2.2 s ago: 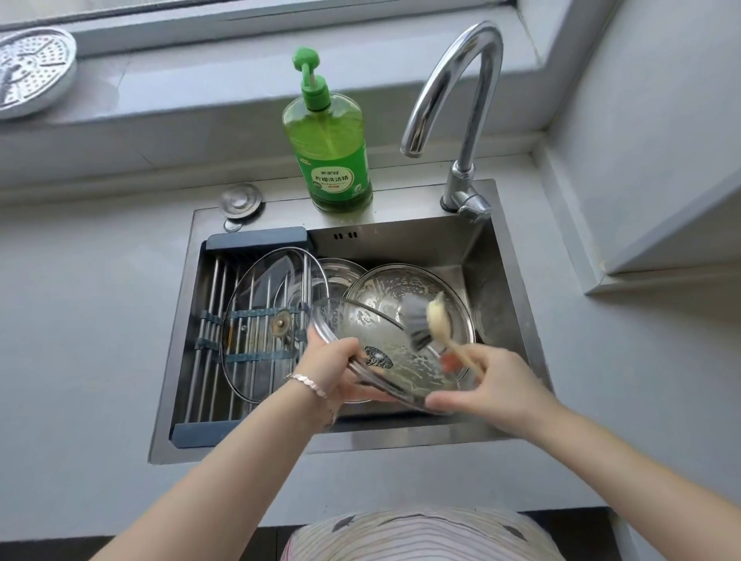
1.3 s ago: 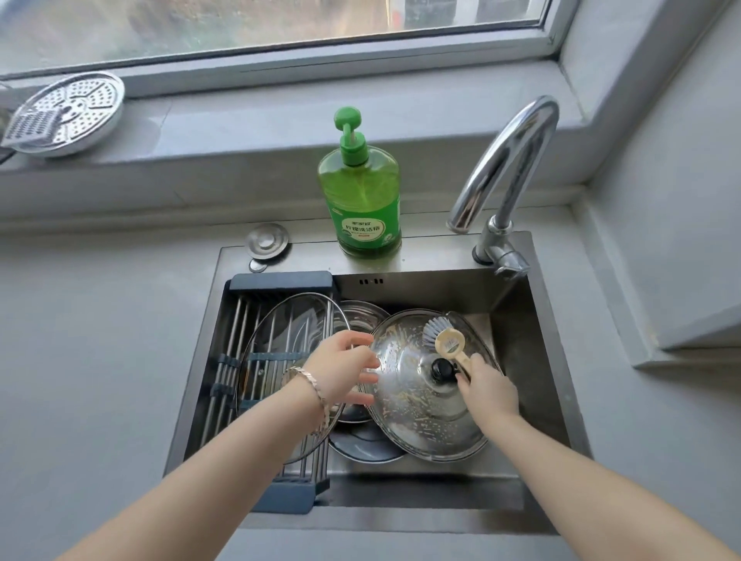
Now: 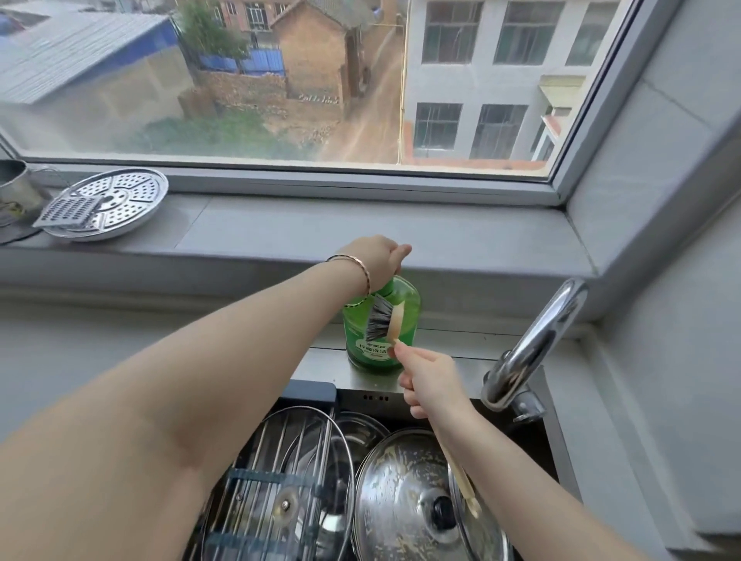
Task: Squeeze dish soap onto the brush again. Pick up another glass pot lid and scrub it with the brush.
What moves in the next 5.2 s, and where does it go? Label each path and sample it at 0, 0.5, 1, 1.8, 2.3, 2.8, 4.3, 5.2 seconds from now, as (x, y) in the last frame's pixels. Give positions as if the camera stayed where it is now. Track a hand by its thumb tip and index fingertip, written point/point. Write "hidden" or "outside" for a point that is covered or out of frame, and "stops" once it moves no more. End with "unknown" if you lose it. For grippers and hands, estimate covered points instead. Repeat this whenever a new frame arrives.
wooden-handled dish brush: (394, 327) (392, 336) (409, 400) (424, 513) (471, 524) outside outside outside
large glass pot lid: (281, 497) (281, 497) (281, 497) (279, 506) (297, 530) outside outside outside
left hand: (406, 242)/(393, 270) (396, 238)/(391, 263) (311, 349)/(306, 329) outside outside outside outside outside
right hand: (395, 343)/(384, 351) (395, 350)/(382, 361) (414, 415)/(414, 444) (430, 539)/(448, 557) outside/(471, 546) outside outside outside

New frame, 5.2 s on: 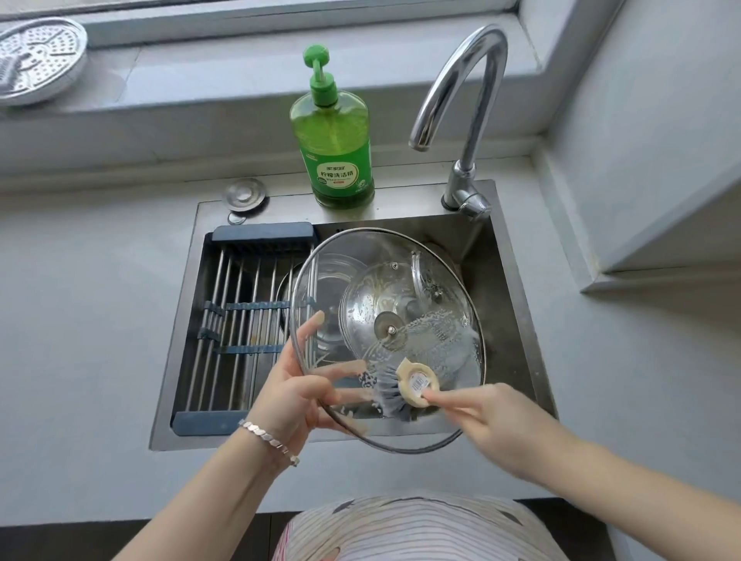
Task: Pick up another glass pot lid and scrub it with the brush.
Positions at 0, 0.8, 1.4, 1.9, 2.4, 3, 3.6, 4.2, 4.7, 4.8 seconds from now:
wooden-handled dish brush: (417, 384) (413, 294) (379, 279) (395, 260) (346, 346) (368, 366) (417, 339) (456, 350) (467, 314) (452, 313)
large glass pot lid: (388, 338) (414, 349) (426, 366) (417, 356) (404, 346) (383, 342) (356, 315) (359, 329) (374, 348) (379, 349)
left hand: (338, 407)/(342, 317) (350, 408)/(353, 312) (360, 417)/(361, 311) (352, 414)/(358, 307) (343, 416)/(345, 315) (326, 415)/(314, 301) (306, 385)/(291, 285) (304, 388)/(301, 294) (316, 411)/(311, 300) (320, 413)/(315, 303)
right hand: (446, 408)/(417, 396) (437, 319)/(413, 302) (399, 309)/(376, 284) (405, 290)/(390, 259) (375, 378)/(341, 352) (394, 382)/(367, 366) (433, 359)/(412, 350) (472, 367)/(446, 360) (482, 337)/(457, 329) (470, 334)/(446, 324)

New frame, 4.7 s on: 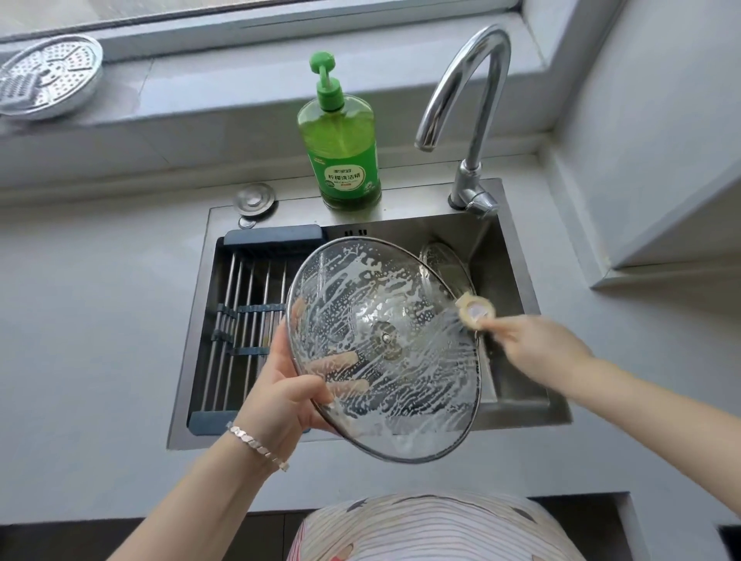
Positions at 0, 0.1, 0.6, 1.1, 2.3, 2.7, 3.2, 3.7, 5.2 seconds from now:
wooden-handled dish brush: (476, 312) (461, 311) (443, 264) (406, 263) (532, 283) (490, 218) (435, 258) (387, 259) (328, 336)
large glass pot lid: (384, 346) (389, 347) (411, 364) (418, 363) (430, 297) (393, 297) (398, 325) (396, 328) (357, 290)
left hand: (329, 408)/(322, 300) (333, 409)/(326, 303) (358, 419)/(344, 310) (355, 419)/(343, 311) (477, 329)/(456, 332) (360, 235)/(379, 258) (340, 264)/(364, 288) (357, 275)/(375, 298) (285, 248)/(312, 269)
right hand: (491, 334)/(466, 327) (479, 332)/(455, 322) (456, 285)/(435, 270) (425, 288)/(399, 270) (487, 308)/(494, 296) (482, 225)/(465, 224) (454, 281)/(435, 241) (408, 294)/(376, 262) (367, 366)/(323, 329)

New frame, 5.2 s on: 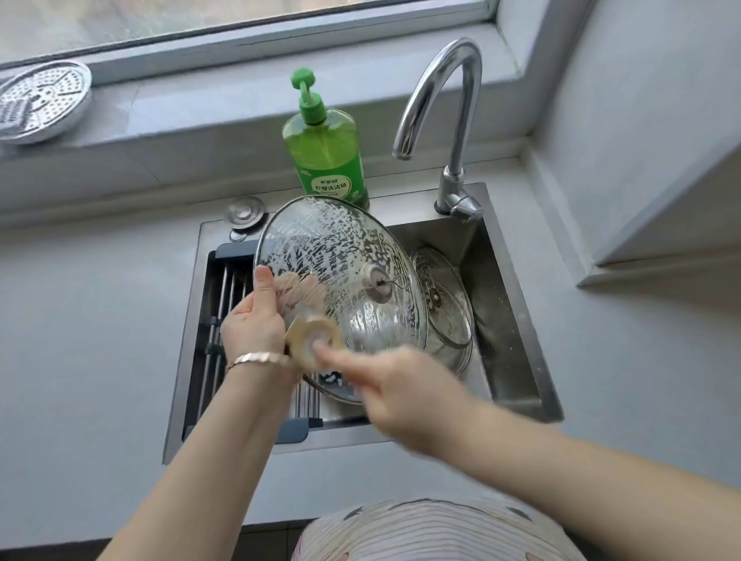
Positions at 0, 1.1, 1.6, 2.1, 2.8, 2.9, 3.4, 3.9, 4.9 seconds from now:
wooden-handled dish brush: (314, 342) (405, 321) (440, 301) (395, 289) (408, 280) (404, 271) (375, 346) (403, 291) (382, 323)
large glass pot lid: (342, 296) (295, 282) (304, 291) (375, 352) (373, 317) (375, 307) (346, 313) (331, 311) (310, 295)
left hand: (269, 258)/(297, 278) (201, 264)/(235, 273) (208, 270)/(234, 283) (279, 286)/(307, 307) (292, 287)/(331, 297) (295, 299)/(345, 316) (244, 301)/(296, 305) (233, 290)/(281, 313) (202, 299)/(257, 299)
right hand: (353, 370)/(309, 335) (419, 344)/(395, 314) (444, 327)/(431, 288) (386, 338)/(406, 341) (384, 298)/(386, 311) (381, 291)/(382, 304) (405, 367)/(372, 336) (420, 310)/(396, 292) (408, 352)/(378, 331)

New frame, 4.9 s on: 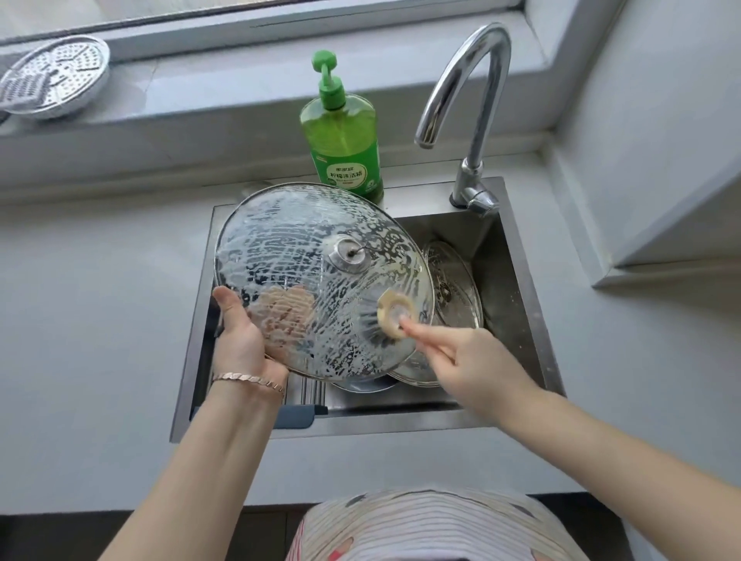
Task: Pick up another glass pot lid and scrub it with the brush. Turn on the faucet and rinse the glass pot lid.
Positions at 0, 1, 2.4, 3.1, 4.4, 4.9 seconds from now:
wooden-handled dish brush: (396, 315) (459, 289) (510, 277) (489, 202) (396, 241) (400, 234)
large glass pot lid: (324, 282) (345, 322) (351, 272) (355, 253) (306, 288) (313, 297)
left hand: (217, 281)/(271, 284) (242, 289)/(295, 304) (303, 210)/(310, 264) (323, 198)/(329, 249) (258, 229)/(275, 279) (265, 241)/(279, 280)
right hand: (421, 344)/(391, 322) (462, 307)/(449, 289) (489, 294)/(502, 292) (475, 206)/(469, 222) (368, 259)/(384, 229) (377, 228)/(387, 227)

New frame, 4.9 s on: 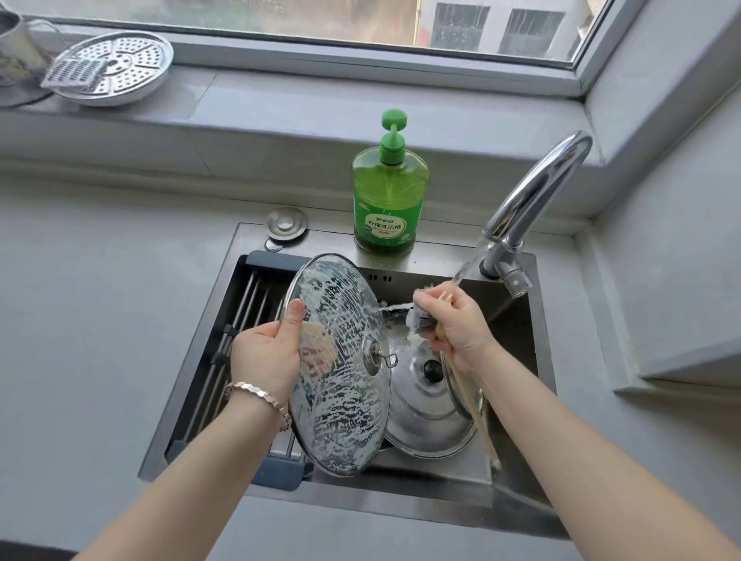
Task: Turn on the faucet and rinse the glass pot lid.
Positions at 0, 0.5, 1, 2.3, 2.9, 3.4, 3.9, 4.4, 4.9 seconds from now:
wooden-handled dish brush: (438, 310) (434, 305) (436, 334) (439, 281) (472, 268) (404, 319) (402, 351) (434, 354) (433, 397)
large glass pot lid: (337, 364) (339, 367) (383, 366) (411, 364) (419, 338) (405, 330) (406, 335) (379, 314) (362, 311)
left hand: (299, 295)/(303, 336) (306, 297)/(308, 337) (362, 302)/(352, 354) (411, 321)/(405, 336) (395, 285)/(395, 304) (374, 264)/(373, 294) (350, 275)/(353, 304) (319, 254)/(321, 285) (294, 255)/(298, 284)
right hand: (413, 298)/(425, 300) (396, 322)/(415, 290) (420, 348)/(445, 286) (438, 289)/(434, 250) (473, 281)/(474, 250) (412, 344)/(407, 291) (414, 366)/(404, 319) (437, 372)/(433, 329) (439, 413)/(432, 371)

